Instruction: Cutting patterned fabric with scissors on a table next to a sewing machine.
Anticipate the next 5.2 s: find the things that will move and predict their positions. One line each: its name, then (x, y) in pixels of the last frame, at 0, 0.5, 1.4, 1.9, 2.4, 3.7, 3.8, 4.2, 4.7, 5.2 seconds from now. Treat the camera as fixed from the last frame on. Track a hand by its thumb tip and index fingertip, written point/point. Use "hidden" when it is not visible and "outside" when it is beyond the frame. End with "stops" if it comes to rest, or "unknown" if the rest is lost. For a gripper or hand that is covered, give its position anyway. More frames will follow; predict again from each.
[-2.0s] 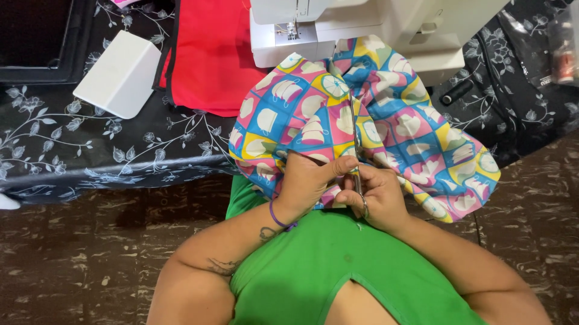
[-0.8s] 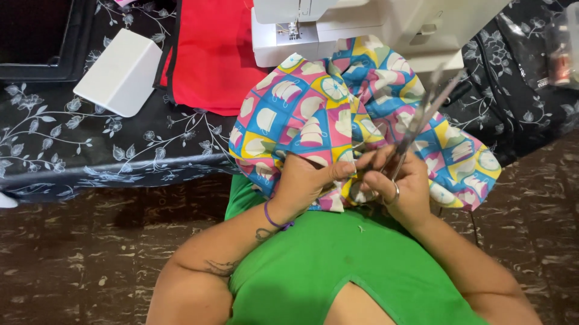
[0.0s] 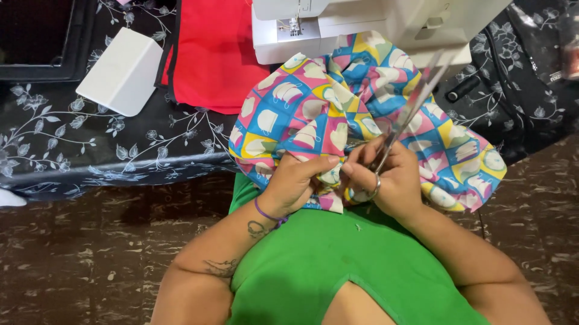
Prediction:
colorful patterned fabric: (353, 125) (354, 125) (363, 126) (352, 131) (346, 118) (351, 122) (353, 122) (361, 134) (355, 132) (354, 132)
metal scissors: (398, 129) (401, 123) (415, 146) (498, 139) (445, 152) (440, 138) (459, 149) (483, 156) (414, 166) (391, 186)
left hand: (333, 163)/(332, 144) (332, 214)/(330, 194) (319, 142)/(313, 100) (293, 100)/(239, 61) unknown
right hand: (342, 168)/(362, 162) (353, 168)/(373, 163) (363, 179)/(382, 175) (423, 188)/(453, 180) (385, 186)/(403, 181) (370, 175)/(397, 172) (374, 183)/(401, 181) (392, 198)/(421, 194) (383, 202)/(399, 176) (380, 244)/(403, 207)

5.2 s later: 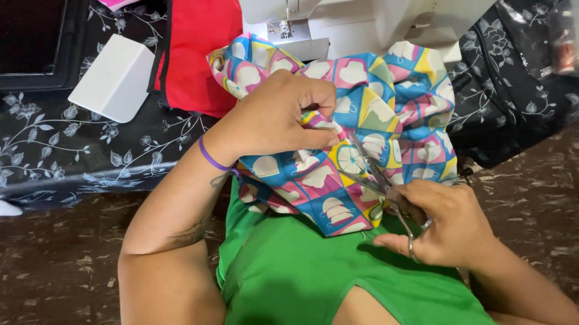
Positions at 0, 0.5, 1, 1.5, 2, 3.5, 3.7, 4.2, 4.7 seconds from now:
metal scissors: (384, 187) (375, 182) (374, 181) (374, 180) (372, 177) (362, 177) (358, 170) stops
left hand: (336, 136)/(318, 123) (330, 139)/(313, 125) (326, 140)/(310, 126) (329, 142)/(309, 128) (329, 144)/(309, 130) (332, 161)/(334, 112) (337, 167)/(338, 114) stops
right hand: (375, 245)/(396, 207) (364, 224)/(394, 207) (365, 226)/(386, 204) (368, 223)/(387, 207) (369, 222)/(401, 212) (360, 236)/(376, 194) (358, 232)/(376, 198) (356, 226)/(390, 205) (360, 216)/(391, 203)

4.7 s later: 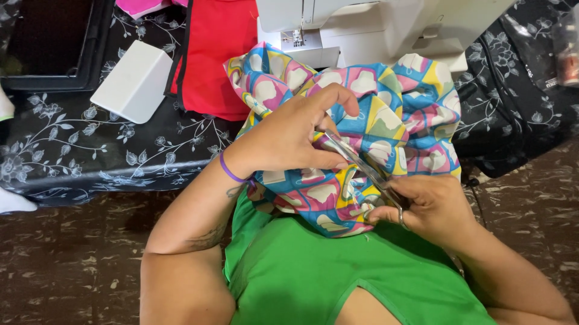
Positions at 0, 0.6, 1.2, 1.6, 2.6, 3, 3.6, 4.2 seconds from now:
colorful patterned fabric: (351, 140) (348, 142) (346, 145) (345, 145) (354, 156) stops
metal scissors: (365, 170) (386, 178) (418, 149) (455, 135) (415, 200) (399, 182) (385, 169) (384, 169)
left hand: (348, 167)/(350, 118) (317, 132)/(319, 123) (313, 122)/(317, 116) (290, 114)/(275, 97) (316, 124)/(279, 116) (320, 129)/(295, 121) (323, 133)/(299, 124) (326, 133)/(297, 125)
right hand: (368, 218)/(399, 206) (388, 235)/(395, 206) (380, 191)/(393, 179) (415, 170)/(426, 161) (422, 249)/(430, 207) (400, 228)/(413, 191) (405, 203)/(400, 178) (408, 194)/(401, 180)

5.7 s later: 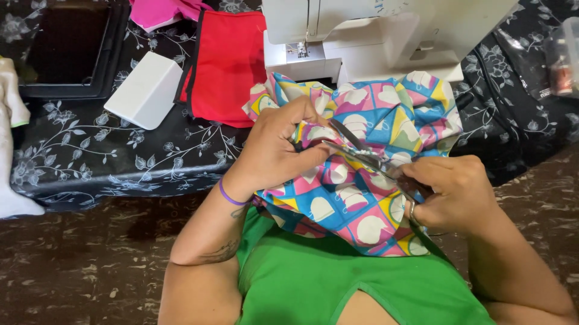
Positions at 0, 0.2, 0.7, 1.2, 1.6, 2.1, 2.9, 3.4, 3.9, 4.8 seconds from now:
colorful patterned fabric: (356, 162) (355, 162) (355, 163) (356, 163) (357, 162) (356, 164) (356, 168) (363, 167) (368, 170) (373, 171)
metal scissors: (382, 167) (379, 164) (378, 162) (378, 162) (379, 162) (379, 162) (424, 133) (460, 151) (453, 162) (410, 160)
left hand: (329, 144)/(320, 132) (333, 147)/(331, 137) (342, 148)/(329, 138) (345, 147)/(332, 137) (342, 146)/(316, 135) (345, 147)/(321, 131) (337, 154)/(313, 149) (295, 114)/(287, 107) (335, 138)/(332, 119) (322, 106)/(320, 102)
right hand: (423, 196)/(405, 179) (423, 192)/(400, 178) (421, 186)/(395, 171) (425, 178)/(403, 176) (425, 175)/(405, 176) (427, 172)/(405, 174) (395, 174)/(409, 164) (425, 185)/(438, 176) (428, 181)/(440, 168) (402, 196)/(430, 155)

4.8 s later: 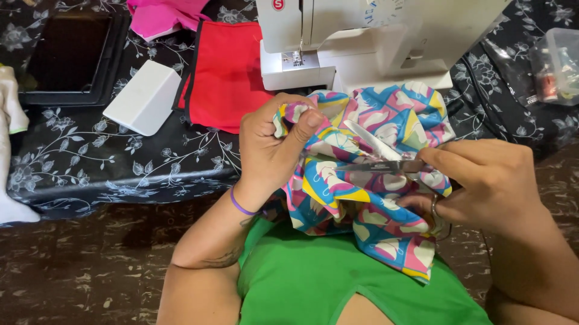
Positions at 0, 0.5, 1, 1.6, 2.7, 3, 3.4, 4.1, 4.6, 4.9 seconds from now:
metal scissors: (403, 165) (393, 160) (396, 159) (398, 159) (389, 151) (383, 151) (385, 151) (382, 152) (372, 149) (371, 149)
left hand: (317, 114)/(315, 110) (315, 114)/(314, 113) (315, 115)/(311, 114) (316, 119)/(313, 117) (347, 151)/(333, 123) (347, 152)/(331, 122) (348, 152)/(333, 123) (353, 157)/(339, 128) (358, 162)/(346, 140) (360, 161)/(353, 131)
right hand: (396, 200)/(422, 160) (391, 199)/(414, 158) (393, 199)/(412, 163) (398, 195)/(419, 162) (388, 198)/(405, 157) (382, 199)/(400, 156) (385, 196)/(411, 158) (385, 204)/(411, 158) (376, 201)/(402, 150) (378, 198)/(404, 152)

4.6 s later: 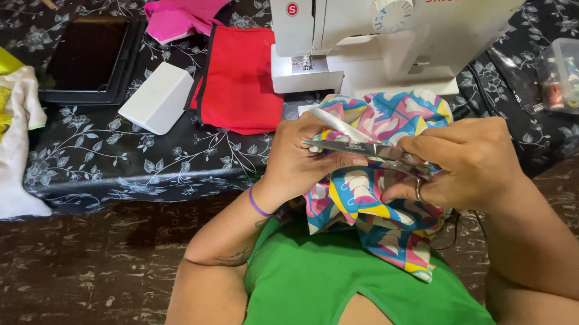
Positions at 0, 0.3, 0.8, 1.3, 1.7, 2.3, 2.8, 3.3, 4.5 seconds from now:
colorful patterned fabric: (378, 179) (377, 179) (378, 179) (370, 177) (366, 176) (326, 147) (332, 154) (333, 159) (336, 162)
metal scissors: (378, 151) (377, 151) (380, 144) (424, 117) (475, 94) (508, 128) (512, 118) (454, 119) (421, 146)
left hand: (365, 163)/(354, 141) (367, 162)/(360, 132) (367, 157)/(360, 135) (358, 151)/(348, 139) (291, 125)/(297, 111) (160, 46)/(169, 25) (376, 214)/(389, 214) (347, 138)/(340, 119) (333, 134)/(329, 119)
right hand: (382, 201)/(408, 152) (384, 199)/(410, 154) (387, 182)/(420, 157) (380, 152)/(414, 145) (424, 173)/(443, 156) (452, 167)/(475, 162) (432, 158)/(459, 156) (407, 161)/(437, 157) (411, 196)/(427, 150)

